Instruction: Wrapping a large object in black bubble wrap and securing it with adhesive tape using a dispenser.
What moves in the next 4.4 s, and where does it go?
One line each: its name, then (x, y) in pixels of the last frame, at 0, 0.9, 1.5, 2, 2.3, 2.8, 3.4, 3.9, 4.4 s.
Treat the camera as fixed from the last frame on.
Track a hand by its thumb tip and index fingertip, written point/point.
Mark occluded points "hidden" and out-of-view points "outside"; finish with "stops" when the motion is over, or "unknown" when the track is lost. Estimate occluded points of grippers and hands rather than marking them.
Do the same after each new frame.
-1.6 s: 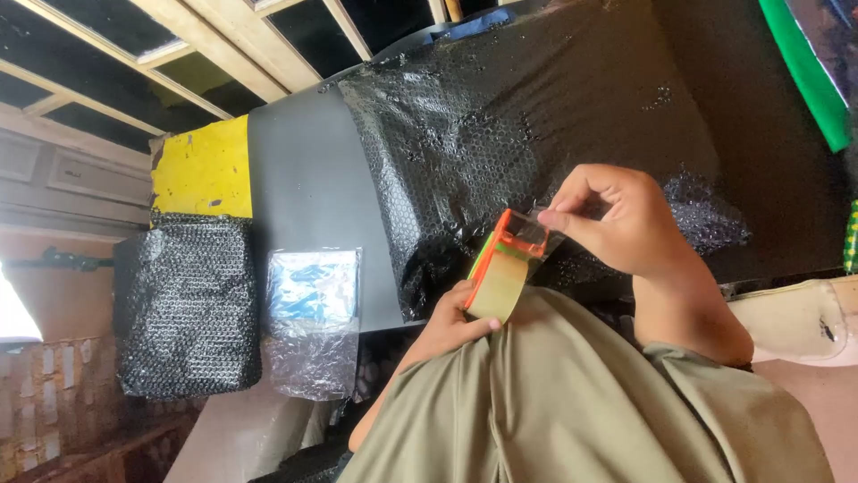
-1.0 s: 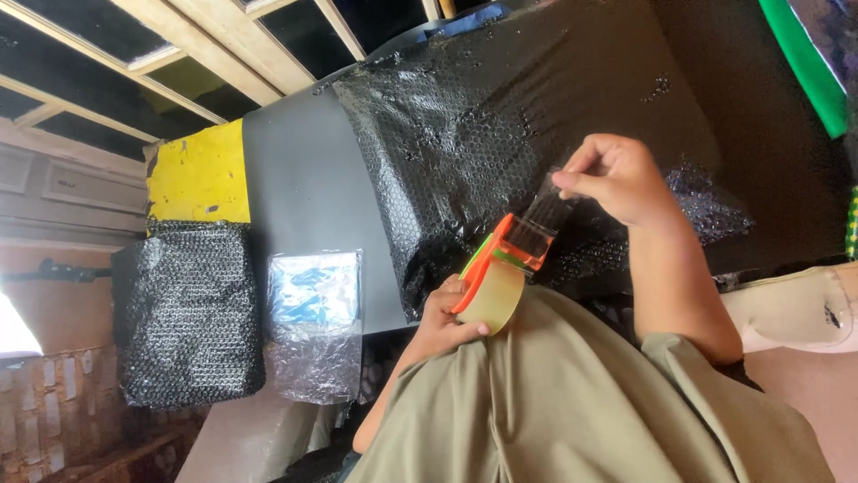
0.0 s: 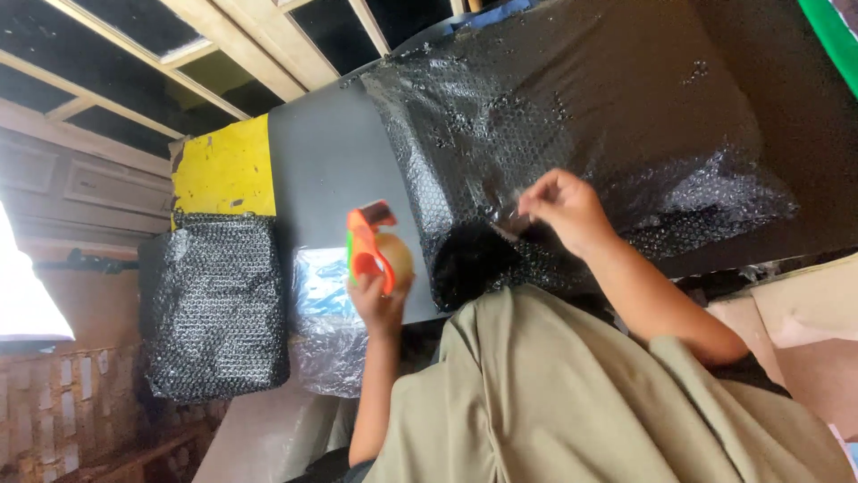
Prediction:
orange tape dispenser with tape roll: (378, 255) (352, 262) stops
large black bubble-wrapped package: (570, 145) (570, 145) (568, 129) (574, 129) (570, 127) (564, 124) stops
clear tape strip: (509, 215) (490, 103) (485, 109) (528, 122) (499, 111) (474, 118) (458, 129) (457, 119) (448, 126)
left hand: (395, 265)/(375, 243) (452, 178)/(453, 151) (463, 168)/(458, 131) (469, 166)/(472, 136) (457, 149)/(462, 136) (457, 138)/(445, 149) (455, 141)/(441, 148) (457, 139)/(447, 130) (449, 147)/(444, 132)
right hand: (518, 201)/(530, 194) (492, 98)/(501, 97) (488, 107)/(493, 110) (519, 114)/(519, 115) (500, 110)/(500, 110) (475, 116)/(482, 116) (459, 130)/(462, 126) (453, 126)/(462, 116) (454, 155)/(452, 127)

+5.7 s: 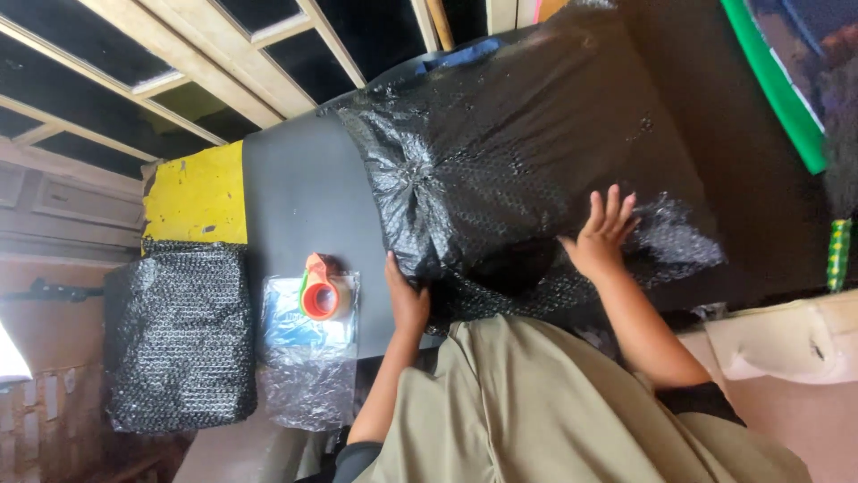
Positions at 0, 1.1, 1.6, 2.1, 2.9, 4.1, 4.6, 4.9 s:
orange tape dispenser with tape roll: (322, 291) (322, 291) (322, 291) (323, 283) (503, 342) (586, 379) (608, 404) (585, 409)
large black bubble-wrapped package: (530, 168) (521, 163) (524, 166) (526, 190) stops
left hand: (425, 285)/(388, 252) (406, 302)/(398, 297) (347, 344)/(343, 336) (354, 305)/(293, 281) (519, 417)/(480, 329) (618, 418)/(606, 430) outside/(635, 478) outside
right hand: (561, 240)/(596, 192) (474, 269)/(465, 251) (455, 293)/(447, 266) (472, 322)/(469, 307) (558, 328)/(568, 302) (652, 402)/(672, 398) (714, 451)/(737, 454) (783, 412)/(806, 415)

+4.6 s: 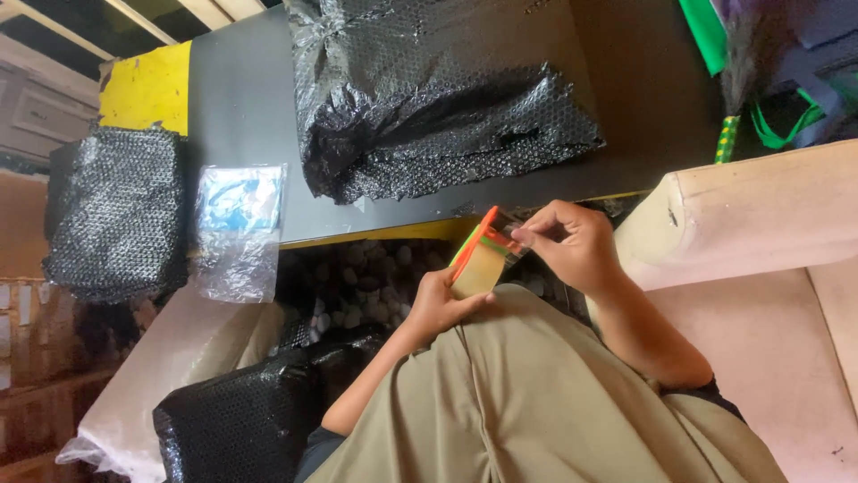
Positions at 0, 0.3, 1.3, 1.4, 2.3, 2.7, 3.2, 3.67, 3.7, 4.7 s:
orange tape dispenser with tape roll: (480, 256) (464, 267) (460, 279) (463, 277) (457, 272) (445, 262) (438, 257) (454, 246) (456, 245) (448, 250)
clear tape strip: hidden (540, 219) (511, 218) (510, 218) (518, 257) (562, 204) (565, 202) (571, 194) stops
left hand: (492, 300)/(472, 291) (464, 306)/(445, 305) (444, 299)/(445, 302) (452, 295)/(451, 299) (443, 310)/(426, 310) (429, 287)/(423, 298) (423, 275)/(414, 291) (448, 269)/(440, 277) (450, 269)/(441, 276) (454, 284)/(436, 282)
right hand: (513, 232)/(530, 232) (566, 187)/(586, 191) (521, 196)/(540, 196) (517, 196)/(537, 196) (516, 250)/(528, 254) (558, 194)/(563, 188) (563, 194)/(588, 181) (488, 207)/(493, 182) (482, 213)/(487, 188) (474, 229)/(485, 228)

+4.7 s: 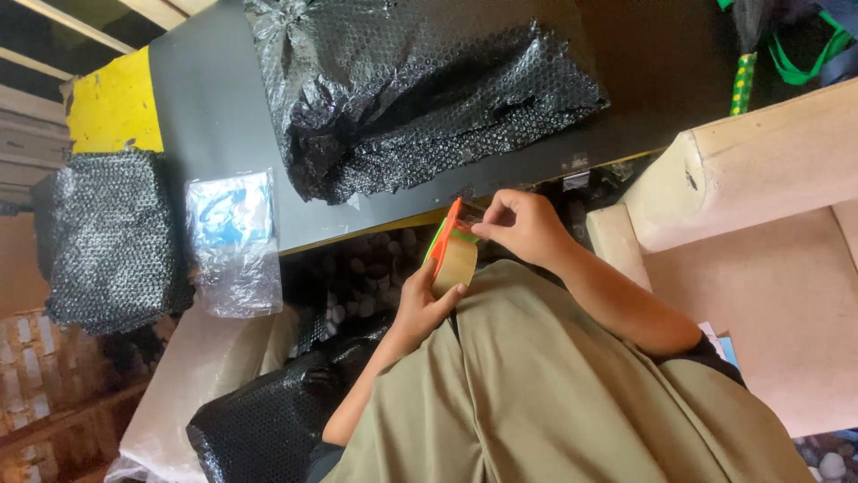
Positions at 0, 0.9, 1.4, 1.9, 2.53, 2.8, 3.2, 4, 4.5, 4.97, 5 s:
orange tape dispenser with tape roll: (453, 251) (469, 269) (442, 262) (447, 257) (445, 249) (450, 249) (447, 246) (470, 262) (471, 266) stops
clear tape strip: hidden hidden (513, 230) (543, 195) (546, 182) stops
clear tape strip: hidden hidden hidden hidden hidden hidden hidden (510, 200) (507, 209) (506, 238) (507, 239)
left hand: (464, 288)/(445, 287) (465, 299)/(448, 300) (447, 306)/(430, 301) (447, 291)/(434, 290) (449, 284)/(436, 285) (457, 284)/(441, 283) (463, 279)/(441, 282) (476, 298)/(457, 290) (482, 298)/(458, 291) (481, 309)/(454, 303) (481, 310)/(455, 304)
right hand: (478, 230)/(490, 228) (495, 237)/(506, 242) (509, 232)/(518, 235) (536, 183)/(543, 175) (484, 201)/(486, 176) (474, 217)/(480, 214) (468, 234)/(477, 233) (521, 184)/(542, 187) (516, 190)/(535, 194) (495, 227)/(511, 234) (494, 227)/(510, 234)

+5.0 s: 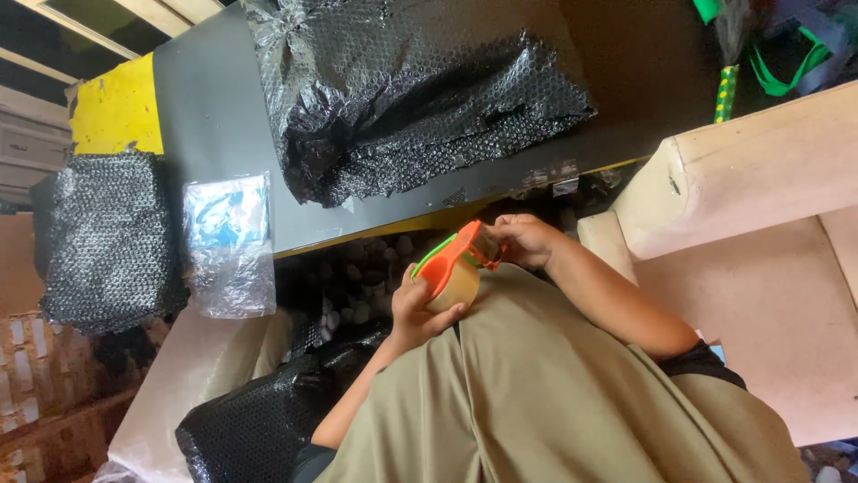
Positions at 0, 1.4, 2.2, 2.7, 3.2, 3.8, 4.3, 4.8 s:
orange tape dispenser with tape roll: (453, 268) (440, 266) (423, 279) (403, 275) (396, 272) (418, 261) (409, 252) (370, 234)
clear tape strip: (493, 239) (478, 234) (474, 248) (490, 198) (494, 192) stops
left hand: (465, 307)/(440, 301) (457, 299)/(429, 301) (439, 319)/(413, 316) (410, 308)/(393, 309) (401, 304)/(391, 307) (434, 288)/(417, 274) (429, 289)/(406, 287) (372, 266)/(356, 260)
right hand: (481, 228)/(497, 234) (468, 220)/(492, 228) (474, 247)/(479, 244) (487, 191)/(490, 183) (495, 180)/(517, 155) (438, 229)/(440, 219) (432, 223)/(440, 221) (389, 210)/(400, 209)

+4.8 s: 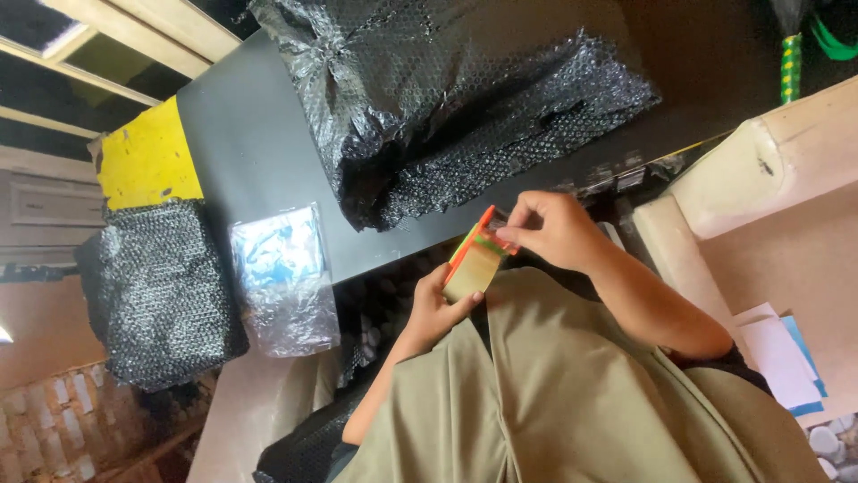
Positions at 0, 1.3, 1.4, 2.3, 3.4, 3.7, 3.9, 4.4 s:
orange tape dispenser with tape roll: (473, 259) (451, 242) (451, 242) (437, 237) (453, 252) (461, 262) (468, 269) (468, 288)
clear tape strip: hidden (515, 240) (525, 232) hidden hidden hidden (519, 203) (519, 203)
left hand: (483, 293)/(461, 287) (457, 289)/(439, 277) (461, 287)/(443, 277) (450, 268)/(434, 264) (462, 292)/(434, 280) (463, 298)/(440, 293) (469, 303)/(446, 299) (462, 313)/(447, 318)
right hand: (500, 234)/(512, 231) (521, 234)/(530, 231) (531, 225)/(539, 218) (471, 200)/(472, 172) (479, 230)/(490, 227) (498, 234)/(509, 228) (517, 227)/(531, 223) (508, 227)/(515, 229)

